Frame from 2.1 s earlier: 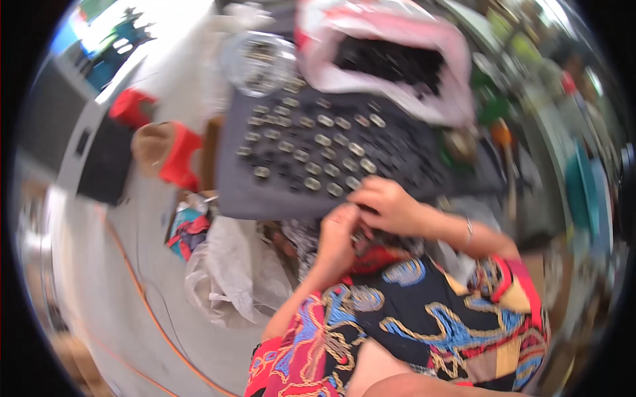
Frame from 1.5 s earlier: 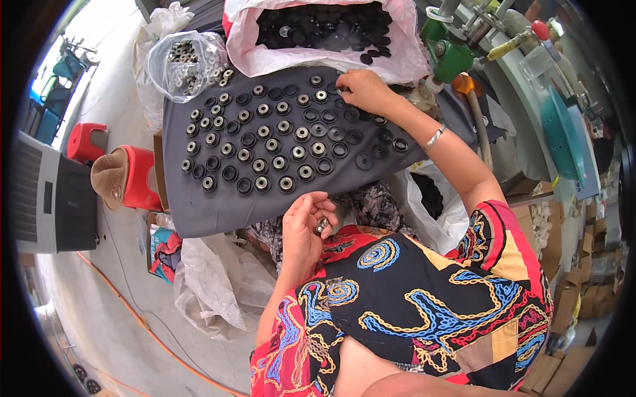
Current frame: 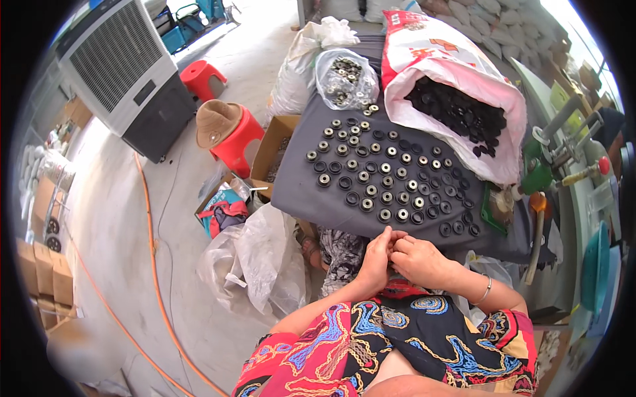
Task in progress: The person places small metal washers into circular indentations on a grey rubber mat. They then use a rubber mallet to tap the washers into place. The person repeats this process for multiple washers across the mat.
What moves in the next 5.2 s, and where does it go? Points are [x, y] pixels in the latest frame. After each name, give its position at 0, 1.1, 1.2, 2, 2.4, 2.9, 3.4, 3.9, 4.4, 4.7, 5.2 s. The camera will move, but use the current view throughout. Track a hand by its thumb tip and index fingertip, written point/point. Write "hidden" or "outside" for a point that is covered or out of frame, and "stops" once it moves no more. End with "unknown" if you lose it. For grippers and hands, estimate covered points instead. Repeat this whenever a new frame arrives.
small metal washer: hidden [415, 235] [420, 229] [448, 171] [450, 175] [450, 175] [450, 175] [450, 175] [450, 175] [450, 175] hidden
small metal washer: hidden hidden hidden [387, 260] [387, 261] [392, 258] [417, 232] [436, 209] [451, 189] [450, 190] hidden
left hand: [386, 228]/[405, 235] [400, 229]/[412, 241] [399, 228]/[412, 240] [392, 230]/[405, 236] [390, 229]/[403, 236] [387, 223]/[406, 232] [379, 221]/[404, 227] [382, 219]/[408, 221] [373, 220]/[397, 225] [378, 223]/[398, 227] [297, 184]/[311, 181]
right hand: [397, 268]/[397, 261] [415, 240]/[417, 232] [418, 236]/[419, 227] [447, 182]/[445, 174] [456, 185]/[456, 176] [451, 198]/[454, 187] [400, 266]/[399, 260] [435, 219]/[432, 209] [452, 194]/[452, 187] [452, 195]/[453, 190] [384, 134]/[388, 127]

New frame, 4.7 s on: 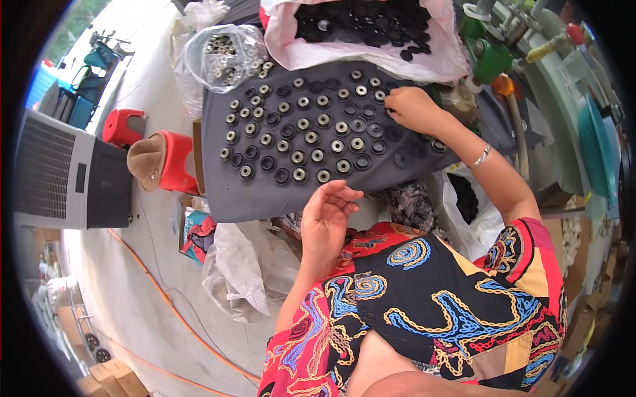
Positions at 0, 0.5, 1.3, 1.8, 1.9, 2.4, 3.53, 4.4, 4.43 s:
left hand: [316, 190]/[341, 184] [219, 195]/[231, 184] [226, 189]/[235, 182] [214, 196]/[225, 186] [209, 198]/[220, 185] [220, 187]/[228, 184] [228, 185]/[238, 180] stops
right hand: [395, 113]/[394, 107] [281, 90]/[283, 79] [269, 72]/[274, 72] [269, 71]/[272, 67] [262, 71]/[268, 70] [237, 115]/[234, 108] [237, 79]/[233, 79] stops

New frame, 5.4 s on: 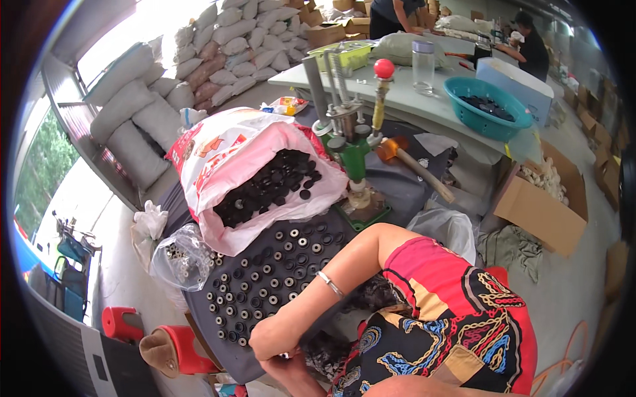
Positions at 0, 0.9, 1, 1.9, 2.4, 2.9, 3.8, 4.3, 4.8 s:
handful of metal washers: [285, 354] [334, 329] [338, 330] [348, 333] [345, 334] [344, 337] [336, 339] [331, 340] [329, 340]
small metal washer: hidden hidden hidden [337, 238] [325, 257] [323, 256] [325, 261] stops
left hand: [259, 342]/[260, 337] [319, 311]/[327, 313] [325, 313]/[333, 315] [334, 318]/[340, 311] [329, 321]/[338, 316] [332, 322]/[336, 315] [335, 321]/[337, 312] [308, 330]/[323, 321] [305, 332]/[322, 321]
right hand: [281, 350]/[273, 352] [338, 317]/[333, 309] [340, 316]/[338, 309] [341, 239]/[332, 233] [329, 258]/[320, 255] [331, 259]/[324, 255] [346, 324]/[330, 324] [309, 266]/[300, 262] [303, 264]/[299, 261]

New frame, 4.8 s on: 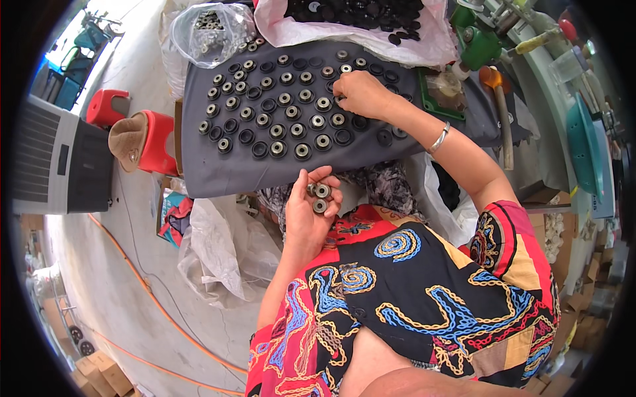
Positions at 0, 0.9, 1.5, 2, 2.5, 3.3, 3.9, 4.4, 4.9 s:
handful of metal washers: [319, 197] hidden hidden [330, 198] [326, 196] [336, 194] [342, 193] [344, 189] [353, 201]
small metal washer: hidden hidden [342, 184] [368, 104] [355, 105] stops
small metal washer: hidden hidden hidden hidden hidden hidden [387, 137] [373, 134] [379, 137]
left hand: [300, 171]/[327, 170] [310, 170]/[334, 178] [328, 171]/[343, 183] [322, 169]/[342, 171] [314, 168]/[337, 169] [330, 171]/[352, 170] [329, 169]/[351, 171] [328, 165]/[353, 168] [341, 170]/[362, 173]
right hand: [345, 101]/[342, 96] [332, 195]/[326, 184] [344, 189]/[342, 179] [366, 108]/[361, 97] [361, 110]/[357, 102] [356, 205]/[352, 196] [389, 141]/[386, 133] [377, 139]/[375, 130] [364, 197]/[360, 185]

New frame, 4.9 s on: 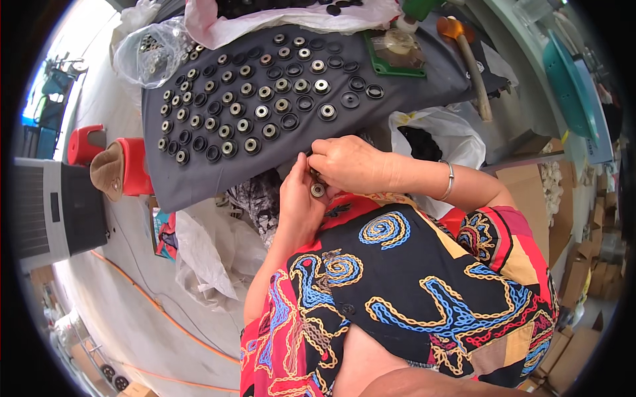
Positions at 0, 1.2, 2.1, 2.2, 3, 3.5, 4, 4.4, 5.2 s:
orange-headed mallet with wooden handle: [468, 56] [468, 56] [468, 56] [468, 56] [468, 56] [468, 56] [464, 55] [468, 68] [376, 95]
handful of metal washers: [317, 186] [317, 178] [299, 183] [280, 192] [140, 45] hidden hidden hidden hidden
left hand: [298, 156]/[321, 154] [300, 150]/[327, 149] [297, 163]/[305, 154] [275, 171]/[279, 157] [125, 46]/[133, 35] [133, 152]/[133, 145] [162, 175]/[161, 169] [164, 172]/[165, 167] [164, 169]/[163, 165]
right hand: [328, 179]/[321, 166] [353, 106]/[351, 97] [351, 116]/[353, 111] [389, 69]/[392, 70] [413, 67]/[416, 72] [415, 66]/[415, 69] [451, 59]/[462, 56] [464, 79]/[464, 75] [398, 123]/[380, 86]

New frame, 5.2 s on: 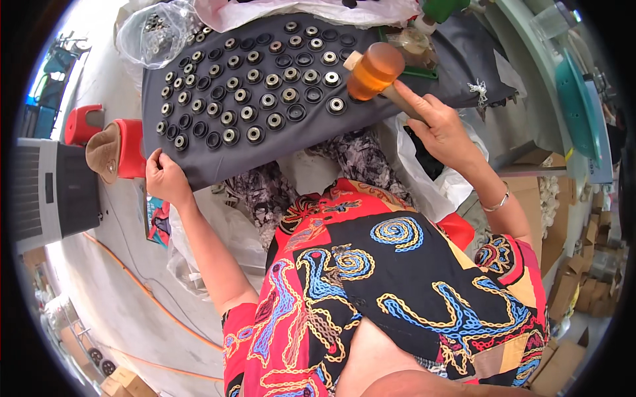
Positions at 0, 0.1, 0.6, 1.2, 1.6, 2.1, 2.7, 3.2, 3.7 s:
orange-headed mallet with wooden handle: [394, 92] [397, 87] [372, 104] [363, 74] [360, 59] [341, 64] [358, 51] [342, 34] [347, 25]
right hand: [412, 123]/[398, 83] [414, 121]/[400, 80] [399, 133]/[377, 91] [387, 100]/[365, 61] [379, 86]/[359, 43] [367, 85]/[344, 48] [380, 70]/[361, 33] [365, 53]/[344, 18] [367, 50]/[349, 13]

